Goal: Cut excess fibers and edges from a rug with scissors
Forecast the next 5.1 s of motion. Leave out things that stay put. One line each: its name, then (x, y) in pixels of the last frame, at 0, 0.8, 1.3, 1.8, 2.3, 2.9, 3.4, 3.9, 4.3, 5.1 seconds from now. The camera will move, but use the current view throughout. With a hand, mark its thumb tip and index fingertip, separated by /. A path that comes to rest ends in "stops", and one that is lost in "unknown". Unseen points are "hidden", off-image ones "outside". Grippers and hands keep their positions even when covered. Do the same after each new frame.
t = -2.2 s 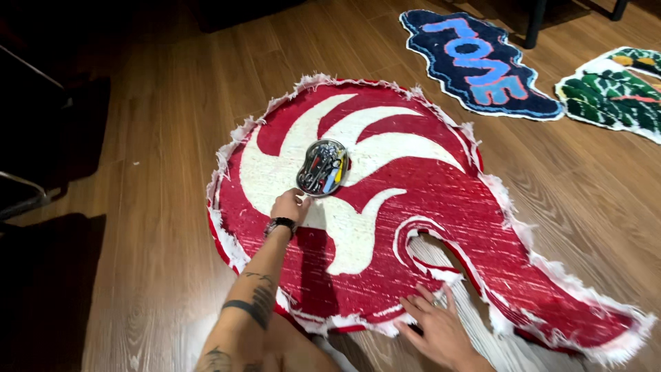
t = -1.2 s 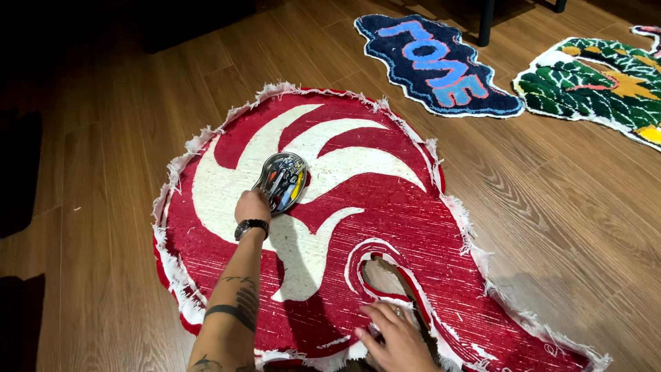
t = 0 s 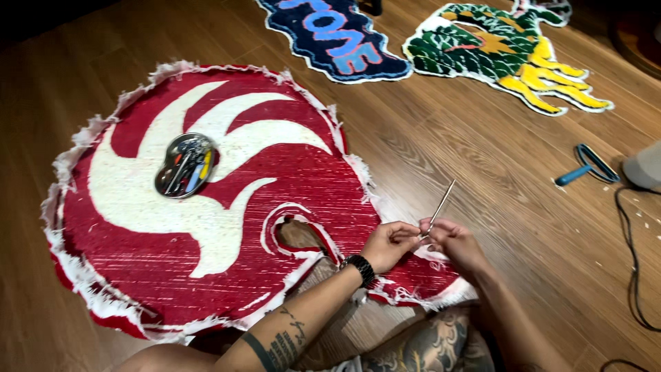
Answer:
metal scissors: (438, 212) (437, 236) (492, 237) (510, 274) (499, 276) (495, 272) (493, 271) (491, 269) (488, 270) (485, 265)
left hand: (413, 239)/(419, 228) (401, 279)/(378, 226) (451, 266)/(452, 247) (459, 259)/(456, 255) (463, 262)/(460, 258) (465, 264)/(464, 260) (466, 263)/(466, 258) (467, 263)/(466, 260) (465, 260)/(465, 257) (448, 261)/(456, 251)
right hand: (428, 230)/(421, 220) (447, 266)/(443, 252) (482, 257)/(481, 251) (526, 305)/(525, 294) (515, 304)/(515, 298) (509, 300)/(503, 294) (512, 298)/(505, 295) (506, 298)/(499, 292) (503, 296)/(497, 293) (499, 294)/(490, 279)

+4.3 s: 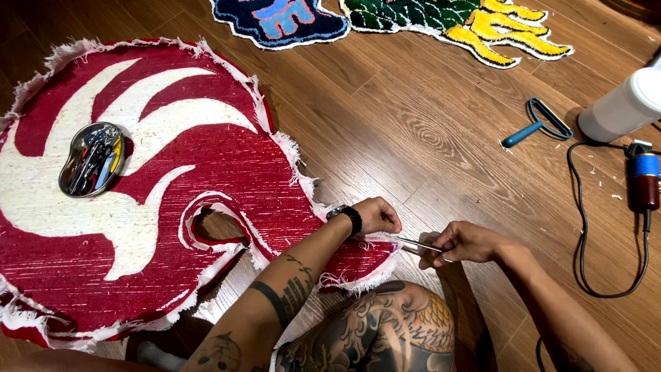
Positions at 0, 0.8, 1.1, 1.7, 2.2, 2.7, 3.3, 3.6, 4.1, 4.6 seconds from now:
metal scissors: (415, 244) (405, 241) (405, 240) (399, 239) (397, 240) (393, 239) (388, 239) (391, 240) (399, 240) (397, 240)
left hand: (398, 234)/(399, 231) (380, 237)/(389, 225) (379, 233)/(389, 223) (379, 231)/(389, 221) (379, 230)/(387, 220) (362, 237)/(372, 225) (363, 229)/(372, 220) (358, 230)/(370, 224) (364, 231)/(368, 227) (351, 214)/(364, 200)
right hand: (429, 270)/(425, 268) (415, 271)/(412, 254) (423, 266)/(427, 259) (410, 268)/(416, 258) (412, 268)/(429, 256) (404, 270)/(425, 252) (404, 262)/(419, 253) (405, 268)/(416, 253) (413, 271)/(409, 253) (413, 269)/(410, 251)

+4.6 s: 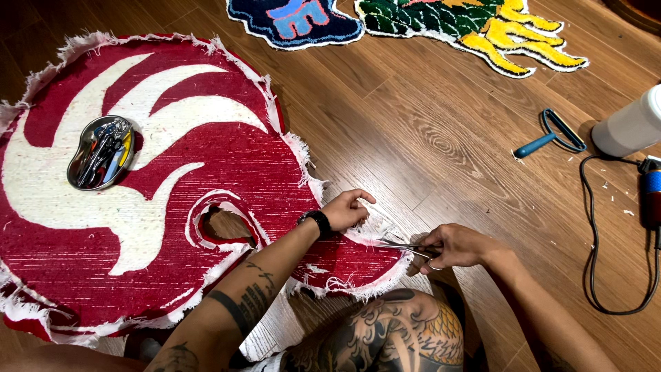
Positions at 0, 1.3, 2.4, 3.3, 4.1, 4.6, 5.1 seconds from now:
metal scissors: (406, 246) (406, 245) (396, 243) (394, 243) (392, 246) (384, 246) (385, 248)
left hand: (360, 218)/(373, 204) (369, 238)/(364, 236) (377, 236)/(375, 233) (377, 236)/(377, 232) (359, 235)/(360, 230) stops
right hand: (421, 276)/(419, 258) (421, 276)/(417, 257) (405, 271)/(408, 259) (401, 271)/(413, 258) (408, 273)/(414, 261) (399, 272)/(409, 266) (397, 273)/(409, 268)

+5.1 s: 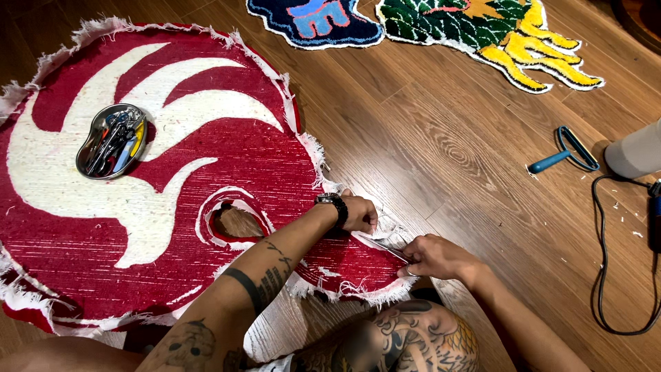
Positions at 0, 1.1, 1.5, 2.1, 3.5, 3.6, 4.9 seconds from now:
metal scissors: (393, 251) (387, 250) (385, 248) (381, 248) (376, 243) (375, 244) (366, 242)
left hand: (371, 234)/(371, 230) (373, 233)/(374, 229) (375, 235)/(375, 228) (355, 228)/(363, 221) (359, 224)/(362, 219) (359, 224)/(362, 220) (342, 207)/(343, 209)
right hand: (405, 276)/(416, 272) (392, 282)/(411, 275) (388, 277)/(408, 270) (386, 277)/(406, 271) (379, 269)/(395, 268) (378, 269)/(396, 268) (363, 266)/(385, 269)

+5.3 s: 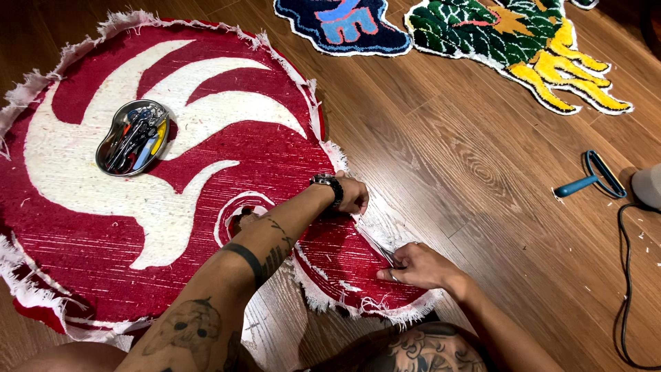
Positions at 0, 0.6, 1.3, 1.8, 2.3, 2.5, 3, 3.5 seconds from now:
metal scissors: (384, 253) (386, 253) (386, 252) (382, 249) (383, 250) (385, 251) (397, 239) (452, 250)
left hand: (357, 212)/(359, 214) (357, 211)/(360, 213) (358, 212)/(361, 213) (357, 214)/(360, 214) (354, 214)/(357, 214) (354, 213)/(357, 213) (356, 216)/(359, 215) (403, 247)/(404, 217)
right hand: (383, 277)/(404, 280) (388, 280)/(407, 281) (387, 279)/(404, 281) (381, 277)/(399, 278) (382, 276)/(399, 278) (385, 277)/(401, 278) (391, 260)/(409, 269) (454, 274)/(473, 274)

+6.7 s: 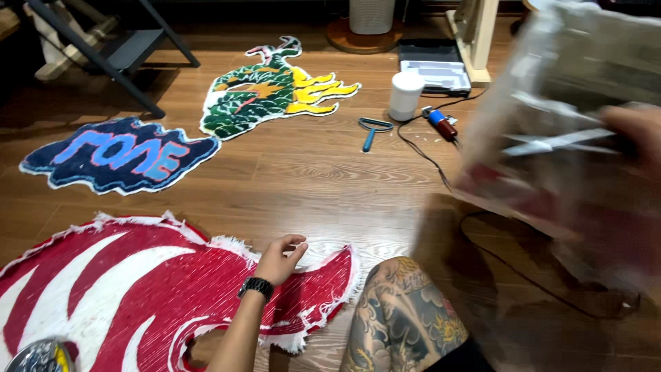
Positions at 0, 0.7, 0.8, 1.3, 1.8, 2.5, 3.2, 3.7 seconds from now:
metal scissors: hidden (246, 156) (245, 156) (298, 224) (305, 272) (296, 266) stops
left hand: (306, 246)/(306, 239) (301, 281)/(286, 266) (308, 280)/(288, 264) (280, 265)/(276, 248) (284, 264)/(286, 259) (291, 262)/(291, 259) stops

